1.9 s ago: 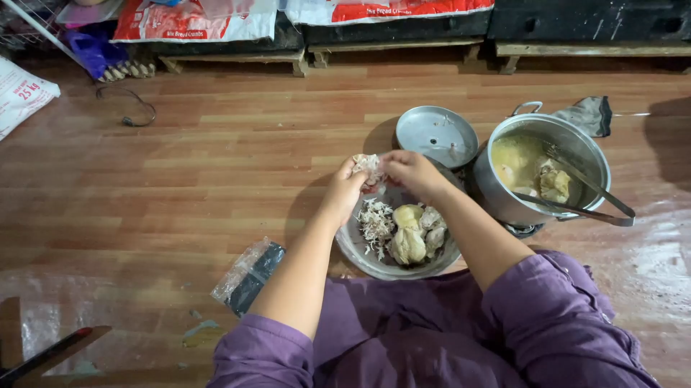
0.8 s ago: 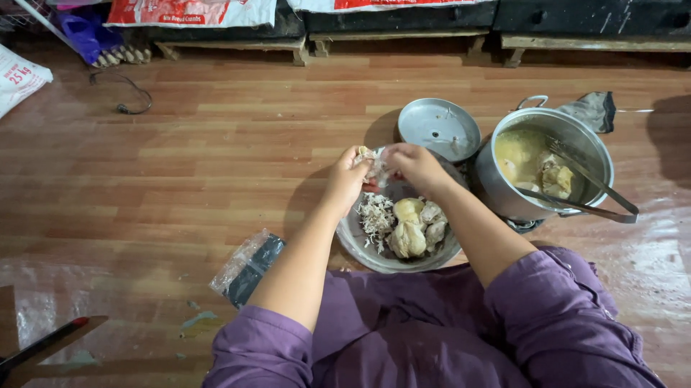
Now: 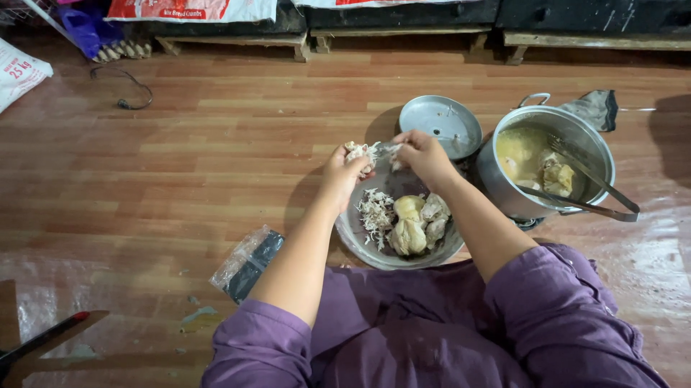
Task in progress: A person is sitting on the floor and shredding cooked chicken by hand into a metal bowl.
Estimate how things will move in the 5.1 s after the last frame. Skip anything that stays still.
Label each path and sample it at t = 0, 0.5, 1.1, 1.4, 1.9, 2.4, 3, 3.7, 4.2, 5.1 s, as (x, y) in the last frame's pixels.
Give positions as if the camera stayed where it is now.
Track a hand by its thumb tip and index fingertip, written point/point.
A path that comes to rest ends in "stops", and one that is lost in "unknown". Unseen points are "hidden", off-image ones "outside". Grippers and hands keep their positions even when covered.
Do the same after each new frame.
left hand: (368, 159)/(363, 148) (373, 163)/(367, 146) (371, 154)/(368, 152) (370, 159)/(373, 156) (380, 160)/(376, 156) (369, 163)/(365, 156) (371, 163)/(371, 159) (360, 163)/(359, 159) (370, 166)/(363, 162) (372, 164)/(370, 157)
right hand: (397, 153)/(391, 144) (402, 147)/(396, 146) (407, 152)/(388, 142) (392, 154)/(386, 150) (382, 158)/(383, 158) (390, 159)/(379, 146) (378, 164)/(379, 161) (387, 158)/(383, 154) (378, 167)/(376, 160) (389, 154)/(384, 150)

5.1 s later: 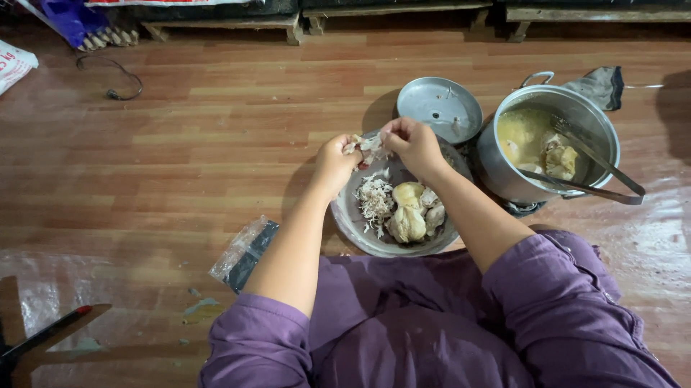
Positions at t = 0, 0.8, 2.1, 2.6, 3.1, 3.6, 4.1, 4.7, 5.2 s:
piece of cooked white chicken meat: (366, 147) (366, 145) (364, 143) (368, 142) (370, 147) (350, 142) (360, 150) (355, 149) (358, 145)
left hand: (368, 153)/(366, 146) (366, 146)/(366, 148) (362, 147)/(363, 145) (373, 147)/(368, 145) (372, 147)/(369, 149) (355, 141)/(353, 140) (362, 151)/(357, 147) (352, 152)/(348, 147) (358, 150)/(355, 147)

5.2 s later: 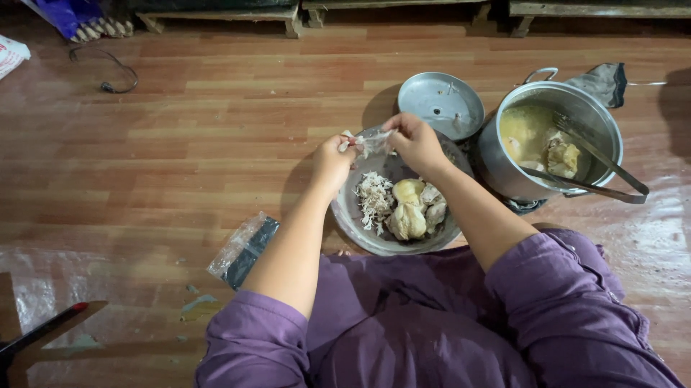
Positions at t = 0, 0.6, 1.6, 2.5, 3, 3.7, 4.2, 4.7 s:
piece of cooked white chicken meat: (360, 141) (352, 141) (339, 142) (364, 140) (372, 136) (368, 134) (371, 146) (370, 143)
left hand: (360, 147)/(356, 143) (347, 145)/(345, 142) (343, 149)/(340, 143) (368, 143)/(362, 135) (368, 141)/(364, 131) (372, 139)/(367, 139) stops
right hand: (391, 139)/(383, 131) (379, 138)/(376, 135) (391, 140)/(388, 134) (371, 156)/(371, 140) (379, 143)/(376, 127) (378, 135)/(379, 132) (385, 147)/(381, 145) (385, 147)/(382, 144)

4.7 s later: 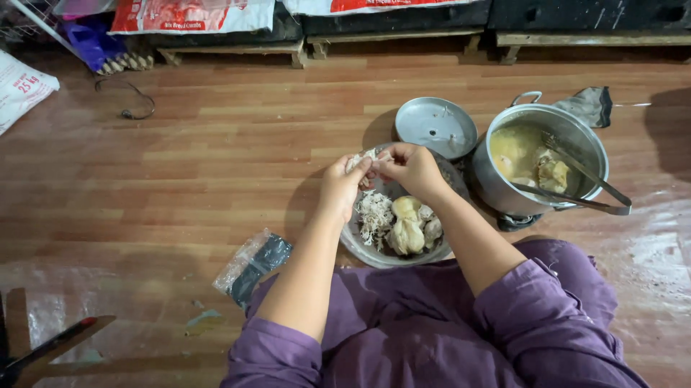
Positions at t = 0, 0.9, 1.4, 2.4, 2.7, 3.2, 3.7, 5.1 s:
piece of cooked white chicken meat: (365, 161) (351, 152) (350, 150) (350, 155) (349, 158) (356, 152) (358, 152) (361, 149)
left hand: (369, 158)/(366, 156) (358, 153)/(356, 146) (357, 153)/(351, 143) (358, 157)/(353, 146) (350, 153)/(354, 147) (364, 156)/(362, 152) (360, 156)/(360, 150) (361, 153)/(353, 148)
right hand: (378, 164)/(375, 161) (373, 145)/(367, 145) (380, 145)/(369, 139) (370, 150)/(366, 148) (362, 157)/(360, 151) (368, 158)/(367, 154) (373, 149)/(373, 152) (364, 156)/(361, 150)

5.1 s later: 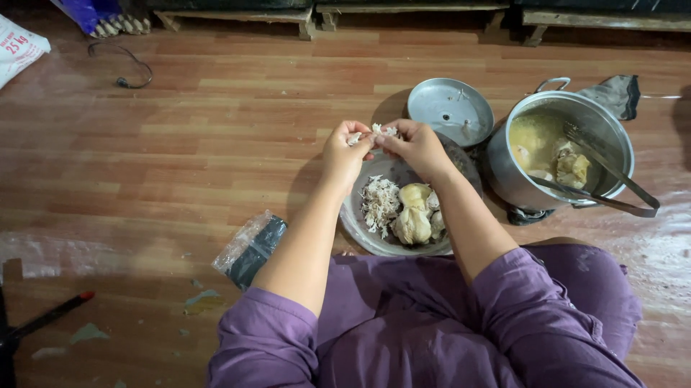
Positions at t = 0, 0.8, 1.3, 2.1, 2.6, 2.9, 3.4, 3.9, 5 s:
piece of cooked white chicken meat: (377, 133) (361, 140) (374, 135) (379, 131) (370, 134) (375, 133) (374, 131) (373, 130) (382, 133)
left hand: (376, 137)/(368, 131) (363, 154)/(359, 129) (377, 141)/(374, 132) (383, 139)/(380, 132) (372, 131)/(374, 131) (376, 135)/(371, 134) (378, 132)/(370, 126) (375, 129)/(368, 125) (384, 140)/(380, 133)
right hand: (380, 141)/(377, 133) (391, 141)/(389, 141) (381, 147)/(382, 142) (391, 137)/(391, 134) (398, 128)/(391, 125) (385, 142)/(382, 145) (405, 125)/(400, 123) (398, 123)/(393, 124) (390, 136)/(387, 134)

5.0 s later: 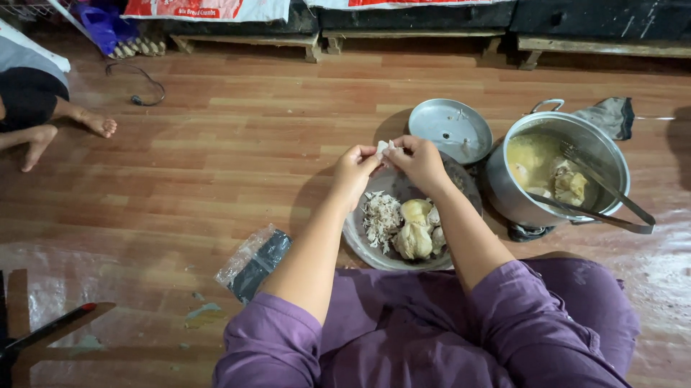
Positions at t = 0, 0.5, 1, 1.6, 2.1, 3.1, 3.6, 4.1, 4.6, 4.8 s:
left hand: (385, 156)/(382, 150) (366, 151)/(371, 155) (374, 151)/(372, 146) (380, 151)/(381, 154) (376, 150)/(373, 148) (372, 150)/(370, 148) (375, 151)/(374, 149) (377, 150)/(371, 143) (375, 156)/(377, 157) (367, 153)/(370, 154)
right hand: (391, 152)/(388, 151) (400, 141)/(394, 141) (392, 148)/(385, 141) (388, 152)/(388, 150) (397, 143)/(391, 143) (399, 144)/(393, 141) (386, 154)/(381, 157) (385, 151)/(384, 147) stops

